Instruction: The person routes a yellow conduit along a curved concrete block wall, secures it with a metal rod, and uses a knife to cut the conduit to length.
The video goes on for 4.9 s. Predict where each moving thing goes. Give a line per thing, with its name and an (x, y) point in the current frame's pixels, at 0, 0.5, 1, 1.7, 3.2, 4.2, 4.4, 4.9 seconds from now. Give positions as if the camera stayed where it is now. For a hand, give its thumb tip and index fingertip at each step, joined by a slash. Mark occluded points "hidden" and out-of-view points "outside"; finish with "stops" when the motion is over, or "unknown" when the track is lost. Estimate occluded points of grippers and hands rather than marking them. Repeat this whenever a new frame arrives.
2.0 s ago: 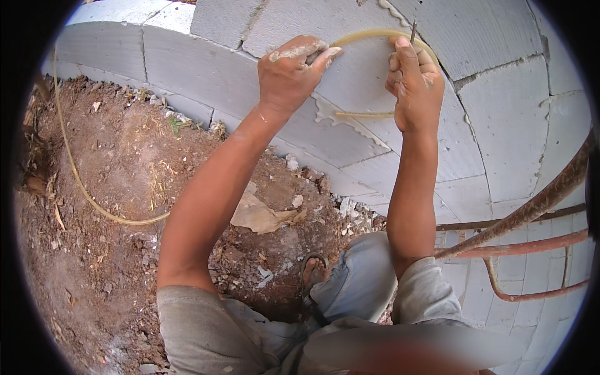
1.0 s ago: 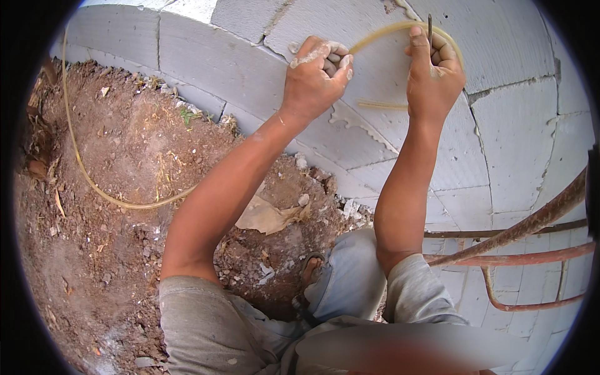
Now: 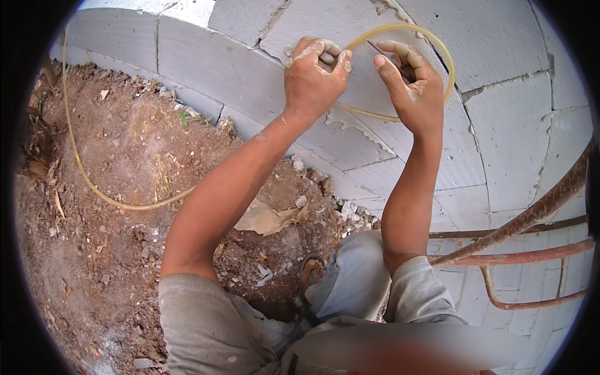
short thin metal rod: (378, 50) (361, 62) (356, 62) (352, 64) (351, 64) (355, 66) stops
right hand: (379, 60)/(383, 49) (370, 77)/(368, 74) (366, 76)/(364, 71) (360, 77)/(361, 74) (359, 76)/(360, 75) (362, 80)/(360, 77) (362, 79)/(360, 77) (365, 76)/(360, 75)

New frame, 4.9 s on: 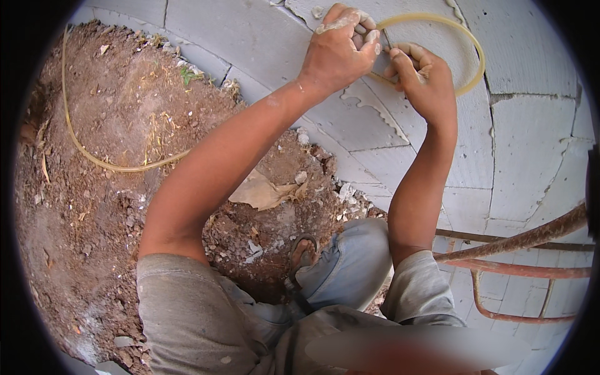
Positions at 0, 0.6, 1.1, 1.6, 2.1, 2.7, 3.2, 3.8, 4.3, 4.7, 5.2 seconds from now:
short thin metal rod: (387, 40) (390, 40) (392, 40) (391, 41) (382, 36) (383, 37) (384, 38) (384, 38) (385, 40) (406, 63) (385, 38)
right hand: (395, 54)/(388, 53) (396, 50)/(390, 51) (399, 51)/(390, 53) (397, 53)/(387, 56) (386, 47)/(385, 53) (384, 48)/(386, 50) (389, 50)/(389, 52) (386, 48)/(387, 48) (390, 50)/(390, 52) (406, 71)/(407, 74) (387, 48)/(388, 50)

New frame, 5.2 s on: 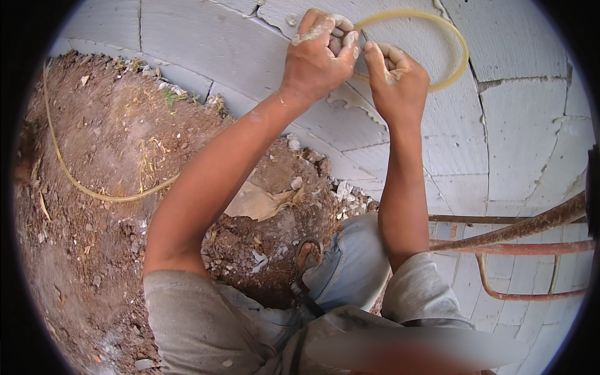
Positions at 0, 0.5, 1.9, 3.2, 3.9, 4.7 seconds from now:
yellow translucent flexible tube: (366, 21) (363, 21) (364, 24) (361, 21) (348, 20) (258, 351)
short thin metal rod: (365, 37) (377, 50) (374, 46) (443, 75) (344, 77) hidden
left hand: (353, 38)/(348, 31) (352, 36)/(345, 31) (353, 41)/(347, 35) (349, 42)/(343, 32) (338, 38)/(332, 31) unknown
right hand: (368, 48)/(369, 48) (380, 60)/(382, 63) (377, 55)/(376, 61) (434, 79)/(428, 80) (352, 83)/(360, 73) unknown

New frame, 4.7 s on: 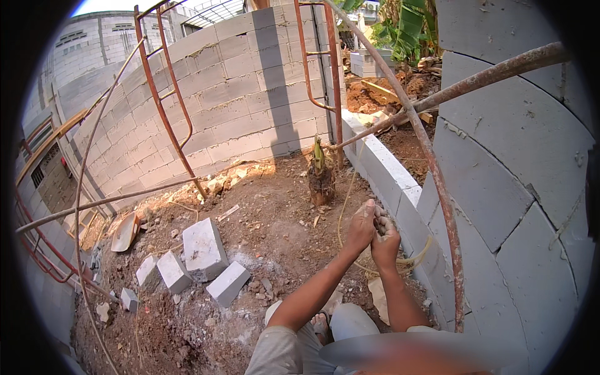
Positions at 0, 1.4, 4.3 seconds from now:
yellow translucent flexible tube: (361, 266) (353, 273) (361, 299)
left hand: (368, 202)/(378, 214) (326, 245)/(327, 247) (355, 223)/(358, 226)
right hand: (369, 224)/(371, 218) (421, 148)/(423, 143) (438, 163)/(436, 165)

